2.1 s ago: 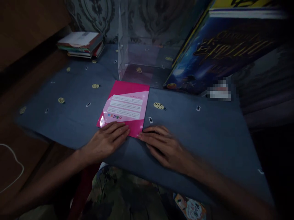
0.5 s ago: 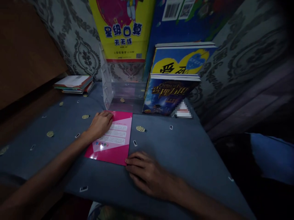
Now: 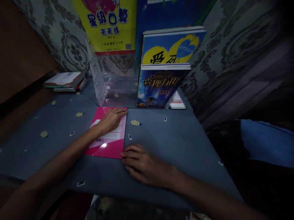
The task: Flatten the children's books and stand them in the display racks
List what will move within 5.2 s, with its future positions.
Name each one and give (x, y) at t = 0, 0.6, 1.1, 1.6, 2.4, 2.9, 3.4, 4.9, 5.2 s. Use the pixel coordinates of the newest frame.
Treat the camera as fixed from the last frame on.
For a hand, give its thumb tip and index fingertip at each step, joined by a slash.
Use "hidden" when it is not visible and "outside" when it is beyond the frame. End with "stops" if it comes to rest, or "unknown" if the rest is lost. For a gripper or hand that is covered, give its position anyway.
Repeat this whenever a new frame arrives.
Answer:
pink children's book: (108, 131) (108, 131) (108, 131) (108, 131) (107, 130) (112, 126) (103, 127) (109, 130) (109, 130)
left hand: (121, 117)/(129, 113) (111, 173)/(127, 164) (84, 146)/(90, 139) (88, 140)/(92, 137) (88, 136)/(92, 126) (89, 125)/(91, 122) (115, 100)/(112, 106) (128, 139)/(126, 140) (128, 139)/(127, 140)
right hand: (125, 165)/(120, 163) (131, 151)/(124, 153) (93, 174)/(86, 164) (115, 163)/(108, 151) (116, 166)/(110, 147) (129, 143)/(123, 134) (133, 136)/(128, 136) (142, 129)/(137, 126) (142, 131)/(136, 128)

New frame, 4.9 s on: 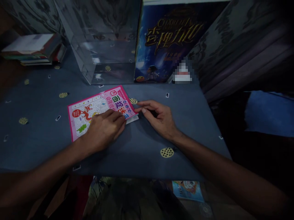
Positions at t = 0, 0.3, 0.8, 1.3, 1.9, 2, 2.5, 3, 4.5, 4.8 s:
pink children's book: (101, 112) (101, 112) (100, 111) (99, 117) (96, 115) (97, 115) (97, 115) (97, 115) (94, 118) (91, 119)
left hand: (125, 120)/(122, 121) (124, 121)/(123, 122) (120, 124)/(118, 120) (87, 123)/(89, 116) (100, 147)/(100, 135) (103, 147)/(104, 138) (102, 146)/(105, 140) (103, 148)/(105, 140) (79, 99)/(81, 93) (77, 100)/(79, 98)
right hand: (141, 108)/(135, 105) (140, 111)/(134, 108) (133, 122)/(129, 121) (130, 118)/(127, 107) (116, 103)/(116, 94) (117, 104)/(116, 94) (119, 122)/(111, 119) (119, 152)/(105, 152) (109, 147)/(108, 110) (110, 145)/(110, 107)

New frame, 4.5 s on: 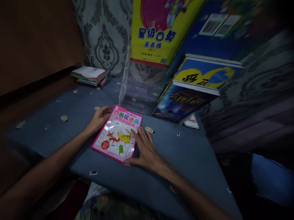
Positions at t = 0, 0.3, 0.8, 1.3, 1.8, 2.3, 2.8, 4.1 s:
pink children's book: (119, 133) (119, 134) (120, 132) (121, 131) (133, 115) (135, 116) (134, 117) (136, 115)
left hand: (114, 116)/(114, 112) (117, 117)/(115, 115) (112, 115)/(113, 111) (111, 112)/(112, 111) (116, 98)/(119, 108) unknown
right hand: (123, 164)/(129, 131) (125, 162)/(133, 129) (134, 144)/(135, 126) (139, 139)/(138, 125) (153, 126)/(154, 115) (150, 131)/(150, 125) (149, 132)/(151, 126) (154, 125)/(151, 121)

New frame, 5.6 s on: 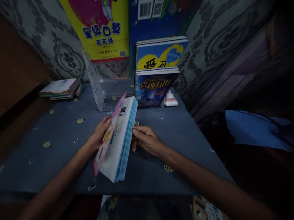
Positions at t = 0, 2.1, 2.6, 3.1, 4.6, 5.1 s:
pink children's book: (116, 137) hidden (100, 37) (98, 39) (105, 49) (105, 48)

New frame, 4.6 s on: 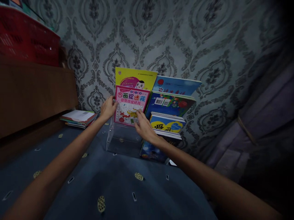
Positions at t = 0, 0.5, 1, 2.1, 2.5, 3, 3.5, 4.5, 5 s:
left hand: (116, 102)/(116, 98) (116, 99)/(117, 97) (117, 99)/(118, 97) (120, 92)/(116, 93) (119, 90)/(116, 96) unknown
right hand: (135, 122)/(134, 109) (134, 121)/(133, 110) (134, 120)/(133, 110) (136, 109)/(134, 97) (135, 99)/(134, 93) (138, 95)/(138, 91) (138, 97)/(137, 93) (136, 115)/(131, 108) (135, 152)/(122, 145)

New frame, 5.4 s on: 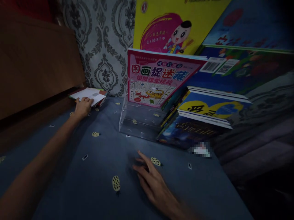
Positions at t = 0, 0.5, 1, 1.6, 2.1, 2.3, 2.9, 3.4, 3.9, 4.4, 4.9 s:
thin white booklet: (88, 96) (87, 112) (92, 123) (95, 133) (106, 155) (119, 180) (159, 205) (158, 198) (157, 198) (157, 197) (158, 195)
left hand: (93, 106)/(94, 102) (90, 122)/(95, 120) (93, 122)/(92, 119) (96, 126)/(93, 119) (105, 145)/(103, 132) (117, 161)/(116, 143) (152, 182)/(159, 163) (144, 164)/(144, 164) (145, 165)/(149, 161) (164, 198)/(178, 203) outside
right hand: (141, 174)/(132, 169) (141, 175)/(132, 172) (140, 175)/(132, 172) (138, 176)/(131, 172) (139, 181)/(131, 176) (137, 196)/(130, 190) (156, 188)/(148, 183) (151, 183)/(150, 163) (169, 177)/(163, 164) (171, 174)/(165, 161) (171, 175)/(165, 162)

